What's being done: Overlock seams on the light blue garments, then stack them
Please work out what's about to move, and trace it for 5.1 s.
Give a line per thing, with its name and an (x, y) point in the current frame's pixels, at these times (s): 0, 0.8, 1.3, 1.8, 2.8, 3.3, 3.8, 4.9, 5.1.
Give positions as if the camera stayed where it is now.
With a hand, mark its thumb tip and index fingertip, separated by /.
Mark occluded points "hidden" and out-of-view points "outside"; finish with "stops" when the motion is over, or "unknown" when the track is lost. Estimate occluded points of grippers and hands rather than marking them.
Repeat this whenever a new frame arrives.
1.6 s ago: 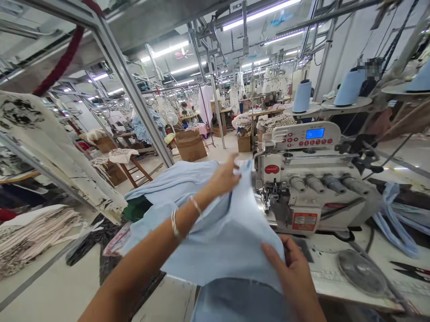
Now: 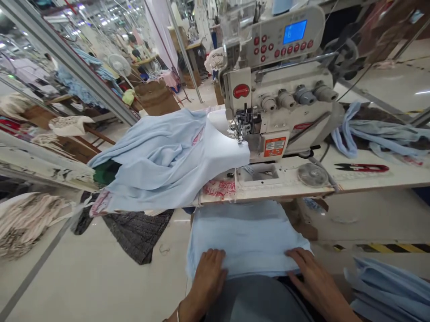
light blue garment panel: (178, 170) (178, 170) (178, 170) (181, 172) (173, 181) (173, 181) (178, 178) (180, 179) (181, 178)
light blue garment panel: (247, 238) (210, 208) (180, 183) (167, 169) (170, 166) (168, 161) (170, 162) (174, 164) (174, 164)
left hand: (219, 268)/(227, 261) (152, 150)/(141, 155) (196, 131)/(185, 144) (226, 164)/(240, 162) (223, 151)/(222, 153) (221, 151)/(220, 152) (237, 163)/(237, 149) (230, 167)/(240, 162) (232, 165)/(239, 162)
right hand: (292, 268)/(285, 257) (288, 203)/(287, 198) (217, 182)/(222, 188) (233, 168)/(235, 168) (224, 178)/(226, 190) unknown

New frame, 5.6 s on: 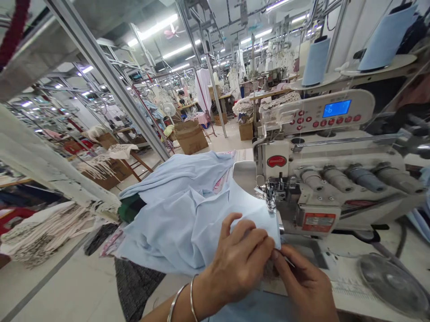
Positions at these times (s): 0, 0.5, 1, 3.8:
light blue garment panel: (198, 228) (197, 228) (197, 226) (183, 231)
left hand: (268, 246)/(274, 244) (268, 247)/(275, 244) (270, 244)/(277, 225) (225, 190)/(223, 190)
right hand: (270, 253)/(266, 247) (269, 254)/(264, 250) (275, 248)/(273, 261) (289, 232)/(286, 212)

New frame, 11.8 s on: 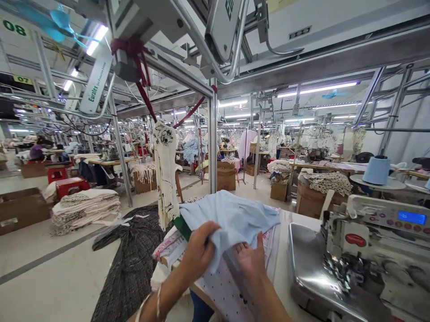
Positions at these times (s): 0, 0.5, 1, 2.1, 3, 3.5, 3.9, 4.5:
light blue garment panel: (228, 222) (225, 243) (240, 275) (256, 258) (248, 275) stops
left hand: (212, 238)/(220, 233) (195, 262)/(199, 266) (320, 287)/(312, 287) (337, 267)/(328, 265) outside outside outside outside
right hand: (257, 230)/(242, 235) (261, 225)/(260, 229) outside/(300, 309) outside/(353, 310) outside unknown

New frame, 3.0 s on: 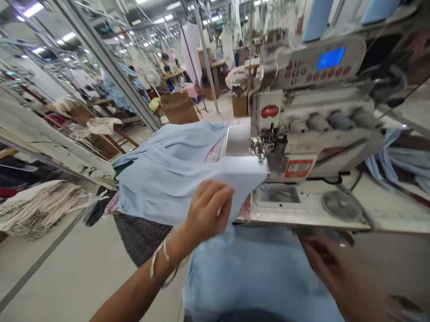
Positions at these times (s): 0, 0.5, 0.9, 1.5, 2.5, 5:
light blue garment panel: (252, 273) (256, 277) (254, 275) (258, 278) (152, 199) hidden
left hand: (229, 200)/(236, 196) (220, 308)/(230, 295) (180, 272)/(184, 269) (235, 287)/(237, 293) (151, 145)/(155, 144) unknown
right hand: (306, 252)/(305, 245) outside/(307, 298) outside/(318, 320) (308, 279)/(304, 276) (191, 231)/(180, 233) unknown

